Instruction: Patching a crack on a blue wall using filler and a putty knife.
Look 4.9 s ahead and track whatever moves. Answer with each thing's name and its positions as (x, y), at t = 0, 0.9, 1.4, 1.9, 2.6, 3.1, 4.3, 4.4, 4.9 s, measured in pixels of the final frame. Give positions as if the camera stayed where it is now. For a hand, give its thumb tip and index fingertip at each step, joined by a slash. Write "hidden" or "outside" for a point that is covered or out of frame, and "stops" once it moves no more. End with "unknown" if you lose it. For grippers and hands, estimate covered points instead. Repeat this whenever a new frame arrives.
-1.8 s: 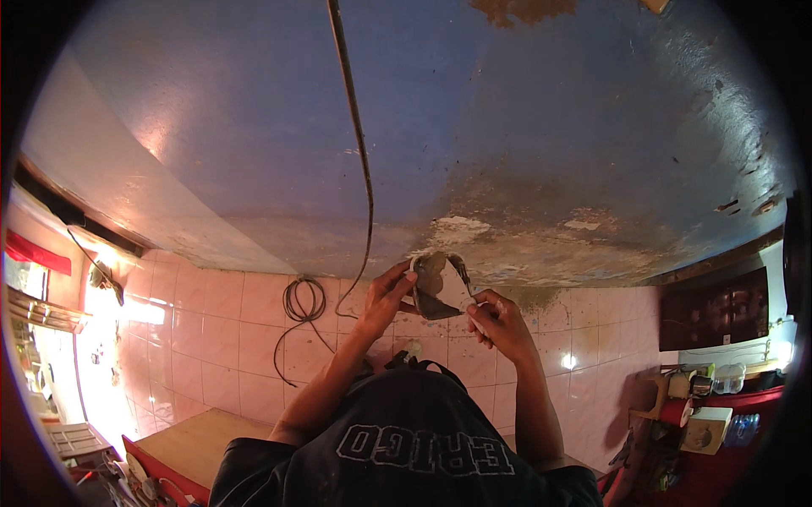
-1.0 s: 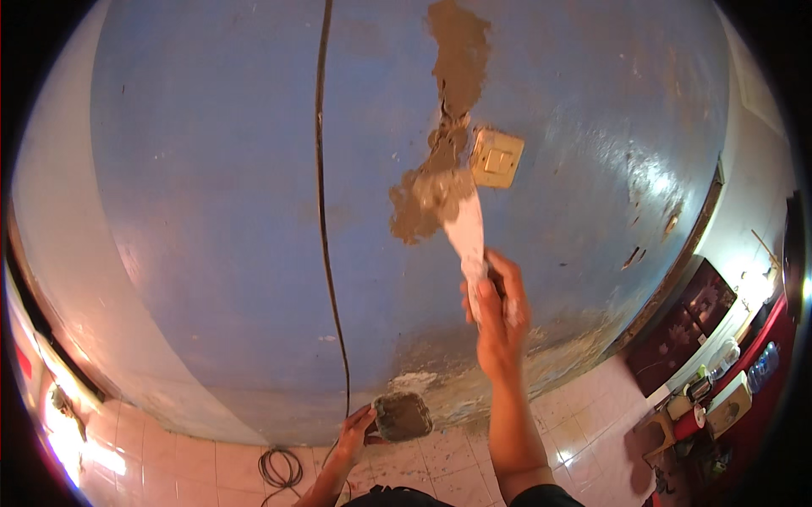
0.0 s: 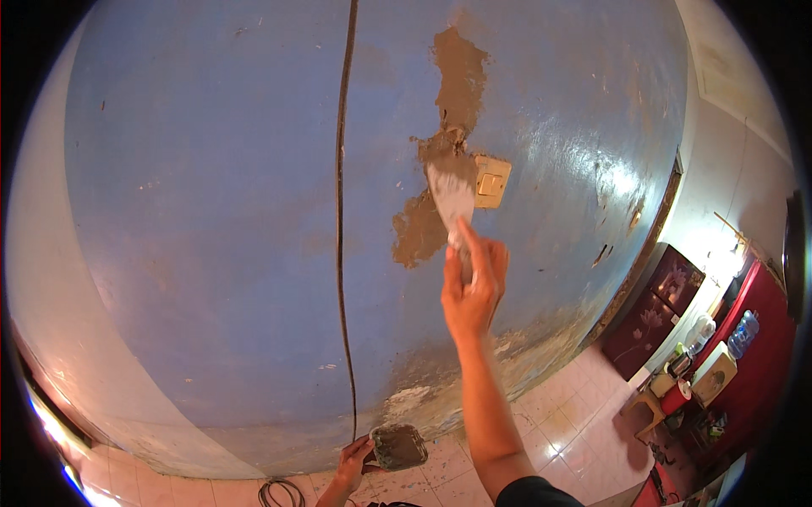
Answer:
white putty knife: (457, 215) (428, 282) (508, 174) (516, 118) (487, 134) (492, 119) (503, 87) (520, 85) (496, 53)
small square container of filler: (398, 447) (407, 455) (395, 458) (422, 436) (443, 418) (450, 417) (435, 424) stops
left hand: (371, 440)/(373, 437) (379, 446)/(382, 442) (366, 449)/(372, 446) (393, 431)/(397, 426) (417, 414)/(419, 411) (425, 414)/(427, 411) (408, 422)/(412, 418) stops
right hand: (451, 250)/(460, 220) (437, 311)/(438, 279) (530, 197)/(522, 163) (551, 128)/(529, 104) (521, 139)/(500, 119) (523, 124)/(500, 107) (534, 95)/(512, 73) (549, 98)/(532, 72) (517, 87)/(506, 61)

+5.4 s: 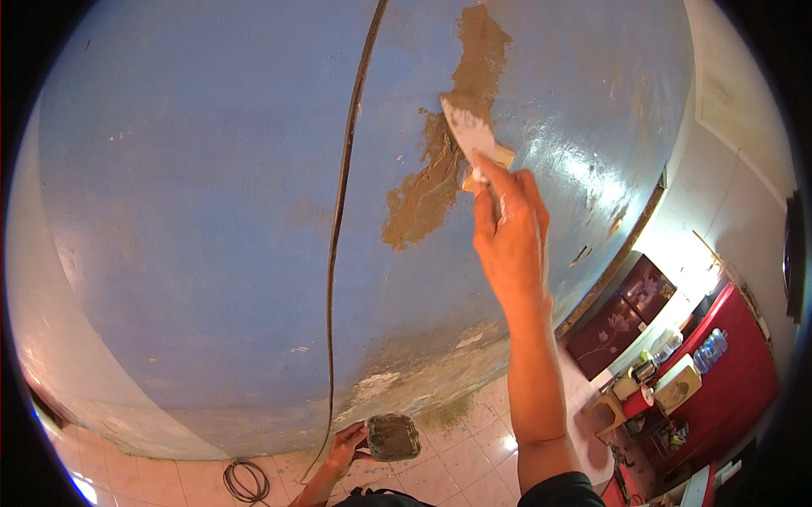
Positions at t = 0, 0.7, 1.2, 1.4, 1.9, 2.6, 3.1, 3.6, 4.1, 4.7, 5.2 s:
white putty knife: (480, 152) (463, 175) (462, 227) (448, 215) (437, 207) (439, 240) (442, 194) (419, 280) (445, 424) (425, 454) (424, 470)
small square container of filler: (392, 437) (382, 444) (383, 444) (382, 446) (375, 447) (381, 450) (377, 454) (384, 456) (382, 436) (396, 447) (397, 457)
left hand: (363, 427)/(366, 423) (354, 433)/(358, 426) (355, 433)/(357, 427) (353, 437)/(353, 429) (347, 436)/(347, 431) (352, 440)/(352, 433) (348, 444)/(353, 438) (356, 447)/(361, 441) (350, 427)/(353, 420) (373, 440)/(369, 428) (375, 453)/(370, 441)
right hand: (485, 188)/(485, 157) (465, 209)/(465, 178) (455, 272)/(462, 236) (442, 246)/(453, 218) (432, 239)/(440, 211) (419, 279)/(438, 246) (426, 224)/(440, 196) (415, 314)/(421, 283) (464, 431)/(453, 422) (440, 459)/(433, 454) (440, 470)/(429, 468)

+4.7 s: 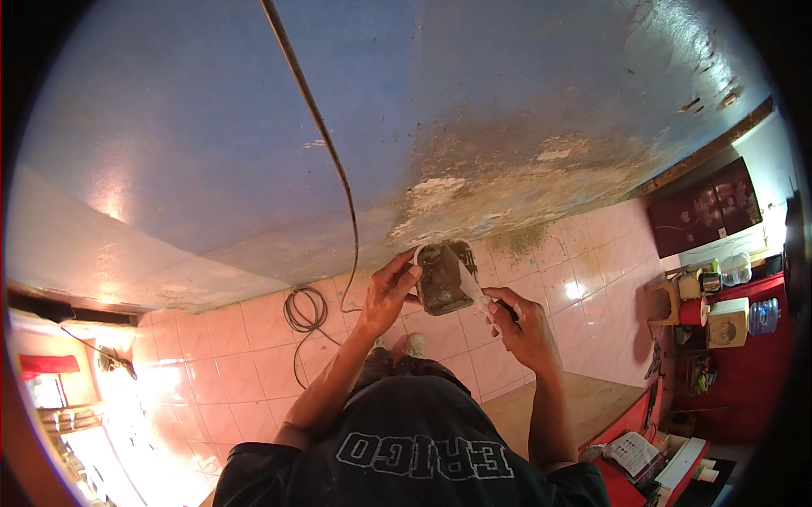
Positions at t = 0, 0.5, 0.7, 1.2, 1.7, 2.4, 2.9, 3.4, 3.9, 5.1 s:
white putty knife: (477, 294) (472, 314) (477, 308) (542, 86) outside outside hidden outside outside outside
small square container of filler: (445, 278) (446, 290) (443, 284) (429, 266) (404, 267) (401, 280) (410, 291) (410, 297) (415, 296) (414, 290)
left hand: (417, 266)/(417, 248) (419, 282)/(418, 265) (414, 276)/(415, 261) (392, 252)/(401, 246) (374, 247)/(378, 243) (372, 258)/(380, 252) (381, 269)/(392, 262) (382, 276)/(391, 268) (387, 275)/(393, 267) (386, 269)/(393, 262)
right hand: (493, 306)/(487, 295) (491, 319)/(479, 313) (503, 312)/(485, 310) (555, 141)/(539, 109) outside outside unknown

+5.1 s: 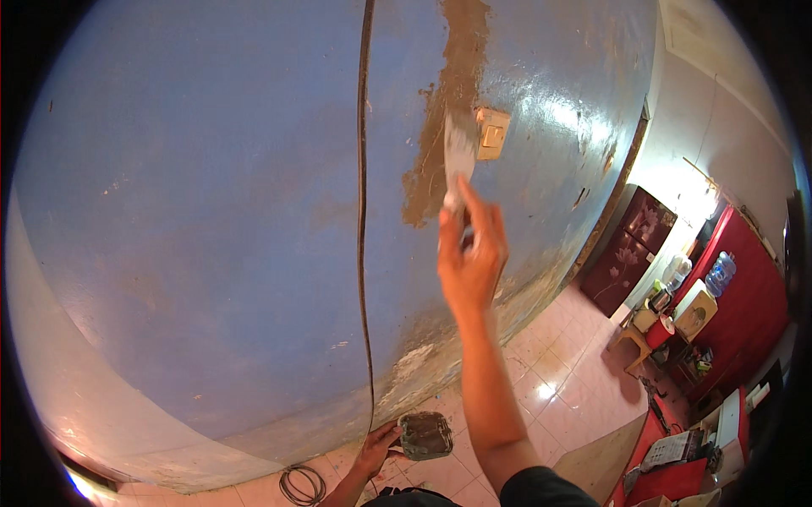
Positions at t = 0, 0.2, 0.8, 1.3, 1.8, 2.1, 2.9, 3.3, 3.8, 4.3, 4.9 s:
white putty knife: (458, 175) (483, 117) (453, 216) (478, 112) (434, 227) (455, 289) (446, 168) (452, 203) (478, 182) (461, 170) (467, 193)
right hand: (447, 216)/(461, 182) (474, 150)/(483, 122) (456, 246)/(458, 218) (477, 145)/(480, 119) (433, 265)/(436, 231) (459, 310)/(454, 286) (457, 196)/(452, 167) (461, 229)/(456, 202) (476, 225)/(482, 189) (461, 208)/(461, 177) (469, 236)/(469, 202)

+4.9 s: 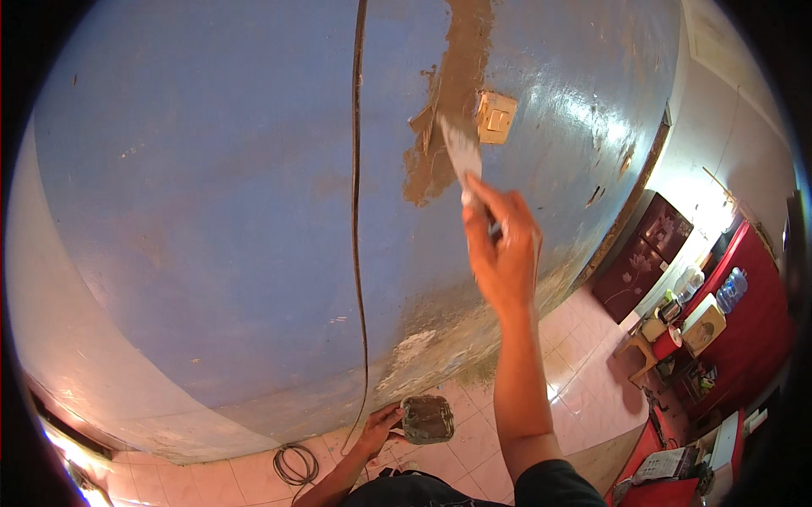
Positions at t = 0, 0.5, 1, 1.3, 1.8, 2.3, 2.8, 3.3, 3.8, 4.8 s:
white putty knife: (469, 172) (452, 179) (470, 196) (472, 153) (455, 225) (476, 117) (461, 183) (469, 147) (447, 190) (464, 148)
right hand: (470, 216)/(471, 182) (453, 217)/(453, 185) (479, 235)/(476, 200) (476, 184)/(477, 151) (457, 249)/(459, 221) (476, 158)/(477, 122) (460, 217)/(461, 186) (474, 191)/(473, 152) (449, 227)/(448, 192) (465, 186)/(466, 153)

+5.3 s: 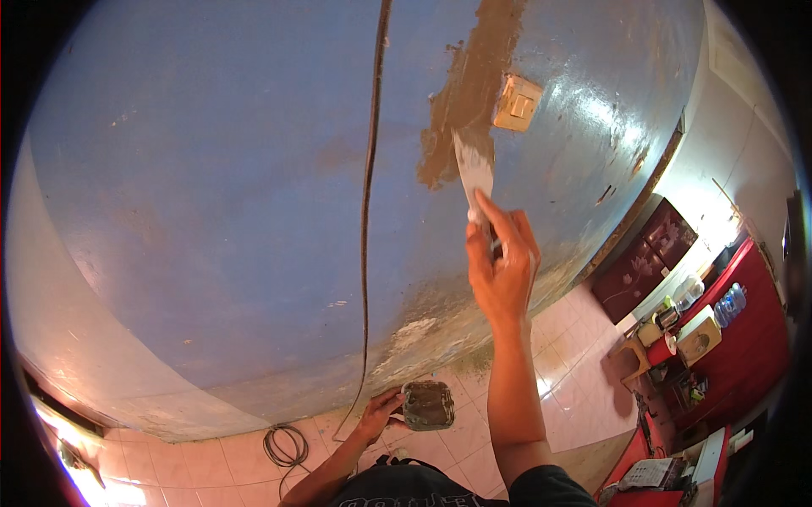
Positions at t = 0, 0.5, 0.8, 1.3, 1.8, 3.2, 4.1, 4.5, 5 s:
white putty knife: (478, 189) (448, 238) (467, 179) (456, 248) (557, 27) (570, 5) (527, 19) (574, 24) outside
small square container of filler: (428, 406) (429, 405) (433, 407) (434, 404) (435, 386) (448, 377) stops
left hand: (402, 395)/(407, 389) (404, 394)/(408, 387) (407, 395)/(411, 389) (408, 393)/(410, 387) (410, 377)/(403, 374) (424, 369)/(419, 368) (422, 370)/(420, 366) (418, 370)/(417, 368) (416, 372)/(414, 370)
right hand: (474, 229)/(478, 192) (450, 269)/(452, 235) (464, 225)/(468, 185) (462, 276)/(463, 244) (584, 61)/(571, 20) (598, 36)/(575, 8) (564, 51)/(536, 24) (601, 59)/(582, 27) (578, 31)/outside

